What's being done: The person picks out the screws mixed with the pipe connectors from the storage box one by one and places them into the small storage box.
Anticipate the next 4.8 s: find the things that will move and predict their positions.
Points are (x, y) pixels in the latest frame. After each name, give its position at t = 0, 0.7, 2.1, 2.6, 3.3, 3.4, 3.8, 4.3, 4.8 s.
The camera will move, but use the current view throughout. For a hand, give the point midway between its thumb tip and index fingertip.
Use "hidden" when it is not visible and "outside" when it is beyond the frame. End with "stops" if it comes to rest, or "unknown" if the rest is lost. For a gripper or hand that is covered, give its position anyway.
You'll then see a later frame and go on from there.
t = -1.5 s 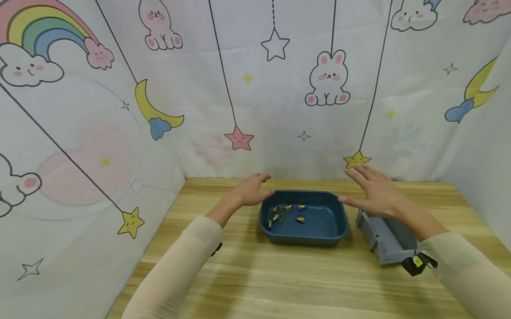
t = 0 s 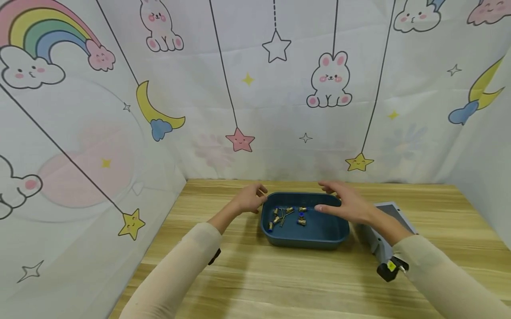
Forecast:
right hand: (312, 194) (303, 196) (290, 202) (287, 204) (282, 208) (282, 209) (281, 211) (278, 214) (277, 217)

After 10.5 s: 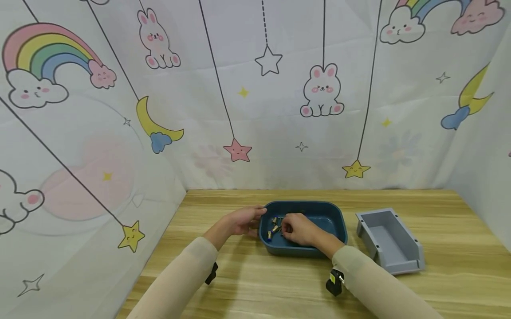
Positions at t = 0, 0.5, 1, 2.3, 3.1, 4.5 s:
small dark screw: hidden (281, 228) (283, 229) (300, 223) (307, 215) (336, 206)
right hand: (279, 232) (277, 229) (280, 230) (296, 223) (302, 215) (332, 207)

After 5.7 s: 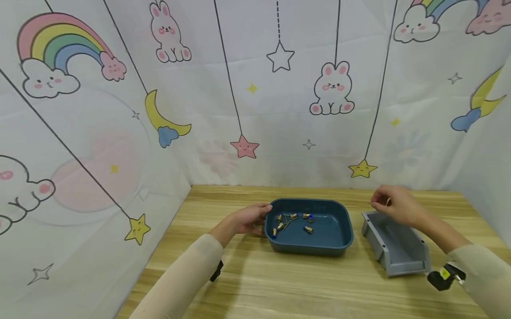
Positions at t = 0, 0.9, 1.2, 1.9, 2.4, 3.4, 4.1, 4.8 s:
small dark screw: (370, 204) (380, 208) (380, 209) hidden hidden hidden hidden hidden
right hand: (364, 203) (373, 208) (373, 209) (373, 210) (370, 209) (354, 209) (346, 210) (336, 211)

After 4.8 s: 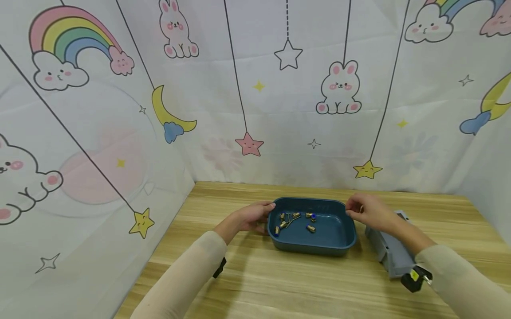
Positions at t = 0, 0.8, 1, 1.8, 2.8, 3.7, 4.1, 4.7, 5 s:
right hand: (340, 211) (331, 211) (328, 212) (320, 213) (310, 213) (302, 215) (298, 215) (289, 215) (285, 216)

